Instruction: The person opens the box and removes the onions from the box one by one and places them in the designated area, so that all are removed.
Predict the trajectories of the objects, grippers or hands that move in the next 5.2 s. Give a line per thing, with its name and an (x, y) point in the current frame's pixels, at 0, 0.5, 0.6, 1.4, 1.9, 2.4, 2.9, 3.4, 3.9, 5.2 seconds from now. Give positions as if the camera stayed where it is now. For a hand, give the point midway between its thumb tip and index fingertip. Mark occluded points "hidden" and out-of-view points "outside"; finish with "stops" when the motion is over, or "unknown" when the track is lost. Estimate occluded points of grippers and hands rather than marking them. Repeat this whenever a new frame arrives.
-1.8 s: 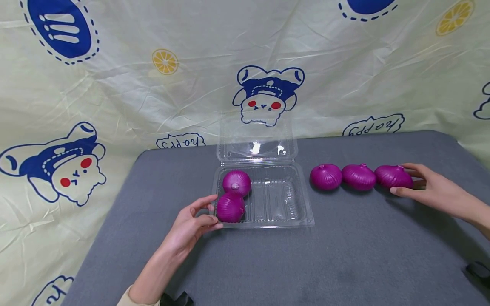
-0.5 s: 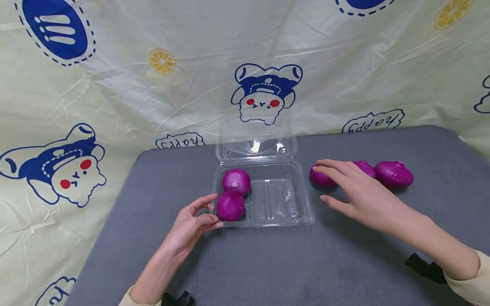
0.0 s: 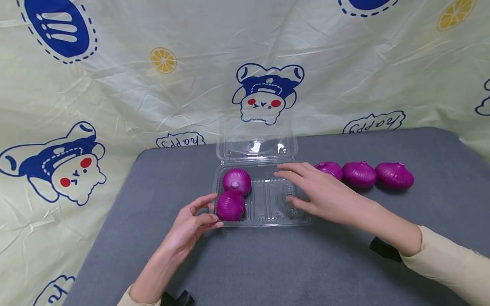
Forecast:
purple onion: (237, 181) (237, 181) (237, 181) (237, 183) (246, 178) (260, 178) (273, 188) (297, 195) (325, 202) (340, 207)
right hand: (289, 188) (259, 188) (254, 186) (246, 187) (254, 179) (268, 180) (280, 189) (304, 198) (330, 205) (347, 208)

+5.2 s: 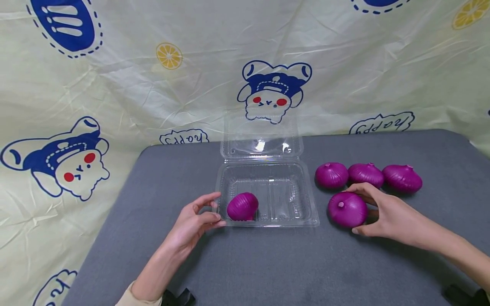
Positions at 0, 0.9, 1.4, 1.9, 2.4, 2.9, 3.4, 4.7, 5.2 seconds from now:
purple onion: (243, 207) (243, 207) (243, 207) (243, 207) (243, 207) (243, 207) (243, 207) (245, 201) (255, 197)
right hand: (353, 210) (352, 208) (359, 206) (343, 205) (306, 213) (278, 209) (258, 204) (252, 203) (262, 200)

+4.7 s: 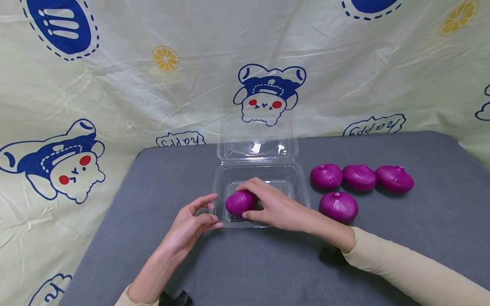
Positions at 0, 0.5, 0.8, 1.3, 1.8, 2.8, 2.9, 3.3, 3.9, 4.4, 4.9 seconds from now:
purple onion: (241, 202) (251, 198) (262, 195) (287, 195) (327, 193) (385, 209) (384, 212) (380, 210) (379, 208) (375, 207) (375, 207)
right hand: (249, 203) (259, 200) (270, 198) (295, 195) (334, 191) (389, 204) (388, 206) (381, 202) stops

